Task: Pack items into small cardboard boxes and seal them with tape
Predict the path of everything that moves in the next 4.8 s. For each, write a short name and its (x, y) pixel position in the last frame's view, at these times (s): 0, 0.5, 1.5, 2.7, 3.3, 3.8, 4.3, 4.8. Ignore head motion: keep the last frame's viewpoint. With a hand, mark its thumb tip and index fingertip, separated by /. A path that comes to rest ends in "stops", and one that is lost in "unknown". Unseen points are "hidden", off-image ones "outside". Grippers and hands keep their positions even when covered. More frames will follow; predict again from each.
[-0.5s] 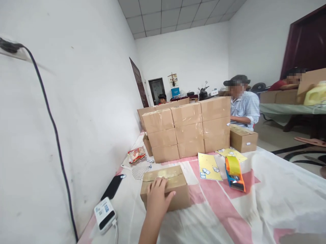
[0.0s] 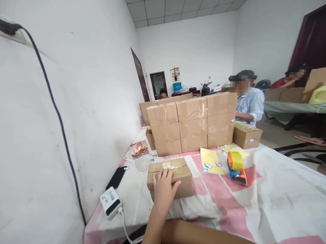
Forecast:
orange and blue tape dispenser with yellow roll: (236, 168) (236, 168) (234, 164) (208, 160) (211, 162) (210, 168) (218, 172) (226, 176)
strip of clear tape: hidden hidden hidden (207, 180) (204, 181) (207, 195) (218, 209) (219, 219)
left hand: (176, 180)/(174, 173) (176, 183)/(173, 174) (177, 171)/(174, 178) (204, 178)/(205, 187) (205, 187)/(199, 197) (206, 193)/(206, 202) (215, 199)/(216, 206) (222, 213)/(217, 204)

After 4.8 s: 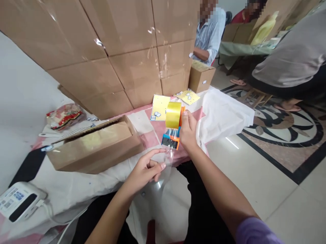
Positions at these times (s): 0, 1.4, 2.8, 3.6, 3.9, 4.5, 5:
orange and blue tape dispenser with yellow roll: (173, 124) (167, 128) (172, 129) (175, 125) (174, 130) (177, 130) (180, 127)
strip of clear tape: (164, 166) (160, 163) (160, 159) (160, 168) (164, 160) (167, 158) (164, 154)
left hand: (166, 162)/(165, 152) (161, 154)/(158, 168) (167, 152)/(166, 153) (166, 156)/(169, 155) (168, 152)/(170, 154) (172, 152)/(172, 153) (170, 150)/(169, 157)
right hand: (185, 110)/(181, 121) (167, 117)/(170, 115) (172, 117)/(173, 114) (176, 113)/(176, 111) (179, 115)/(179, 115) (182, 115)/(181, 116) (185, 112)/(184, 112)

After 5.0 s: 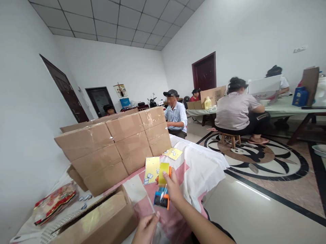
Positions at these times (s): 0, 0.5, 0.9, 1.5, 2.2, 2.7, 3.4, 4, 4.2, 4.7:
small taped cardboard box: (97, 222) (97, 222) (97, 222) (97, 222) (97, 222) (97, 222) (97, 222) (97, 222) (87, 232) (93, 228)
orange and blue tape dispenser with yellow roll: (164, 184) (174, 170) (177, 170) stops
strip of clear tape: (156, 221) (151, 221) (147, 218) (143, 213) (144, 206) (145, 204) (131, 206) (109, 216) (106, 202) (105, 195)
left hand: (159, 212)/(163, 225) (155, 210)/(159, 205) (150, 208)/(146, 197) (144, 210)/(138, 198) (150, 209)/(147, 221) (145, 211)/(147, 214) (125, 216)/(127, 220) (96, 222)/(100, 227) (96, 220)/(100, 212) (109, 219)/(104, 206)
right hand: (164, 171)/(164, 170) (172, 162)/(173, 161) (176, 163)/(178, 162) (141, 205)/(143, 202) (151, 197)/(145, 189) (150, 189)/(146, 184) (133, 197)/(130, 193) (101, 208)/(99, 200) (94, 194)/(98, 179) (93, 195)/(95, 181)

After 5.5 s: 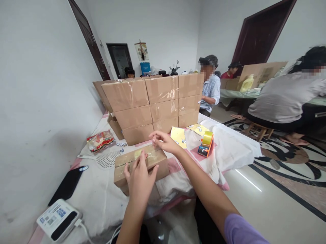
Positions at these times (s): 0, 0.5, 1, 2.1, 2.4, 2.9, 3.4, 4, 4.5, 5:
small taped cardboard box: (141, 166) (141, 166) (141, 166) (142, 165) (145, 164) (147, 162) (147, 162) (147, 163) (144, 165) (144, 165)
strip of clear tape: (152, 150) (148, 151) (150, 153) (157, 156) (152, 154) stops
small blue and white label sticker: hidden hidden hidden hidden hidden hidden (177, 139) (178, 139) (182, 159) (176, 158)
small blue and white label sticker: hidden hidden hidden hidden hidden hidden hidden (174, 140) (176, 162) (178, 158)
left hand: (153, 164)/(145, 151) (154, 164)/(141, 148) (155, 166)/(153, 156) (156, 171)/(158, 162) (158, 170)/(159, 161) (159, 164)/(161, 156) (160, 165)/(161, 158) (161, 163)/(162, 158) (180, 161)/(180, 157) (176, 156)/(177, 159)
right hand: (152, 142)/(150, 138) (147, 145)/(144, 139) (149, 148)/(144, 140) (159, 157)/(159, 144) (175, 158)/(173, 147) (180, 144)/(175, 142) (178, 142)/(174, 142) (178, 137)/(179, 138) (187, 158)/(185, 159) (190, 160)/(185, 163)

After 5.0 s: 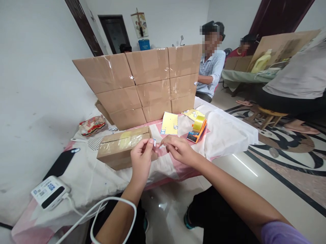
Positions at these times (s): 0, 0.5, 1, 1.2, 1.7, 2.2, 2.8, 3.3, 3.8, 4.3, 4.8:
small blue and white label sticker: (153, 142) (148, 140) (147, 144) (151, 147) (161, 133) (163, 139) (160, 138) (160, 139) (154, 142) hidden hidden
small blue and white label sticker: (162, 143) (169, 125) (168, 124) (171, 128) stops
left hand: (153, 140)/(155, 143) (150, 141)/(147, 139) (148, 144)/(143, 140) (153, 149)/(149, 140) (150, 148)/(146, 142) (137, 143)/(134, 139) (138, 142)/(136, 140) (138, 141)/(137, 139) (138, 142)/(137, 140) (138, 142)/(137, 140) (132, 148)/(135, 147)
right hand: (168, 145)/(162, 147) (171, 123)/(169, 122) (165, 124)/(165, 124) (154, 144)/(154, 143) (158, 133)/(163, 133) (161, 138)/(165, 140) (159, 140)/(162, 140) (159, 140)/(161, 139) (152, 144)/(156, 143) (155, 151)/(154, 134) (148, 162)/(144, 131)

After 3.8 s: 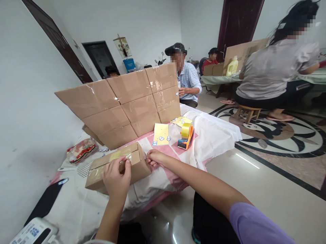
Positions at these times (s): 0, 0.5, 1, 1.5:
small taped cardboard box: (118, 168) (118, 169) (119, 169) (183, 107)
left hand: (127, 160)/(126, 159) (127, 160)/(127, 159) (120, 168)/(124, 166) (156, 166)/(162, 165)
right hand: (144, 159)/(147, 157) (147, 166)/(144, 149) (140, 179)/(133, 148) (190, 124)/(203, 106)

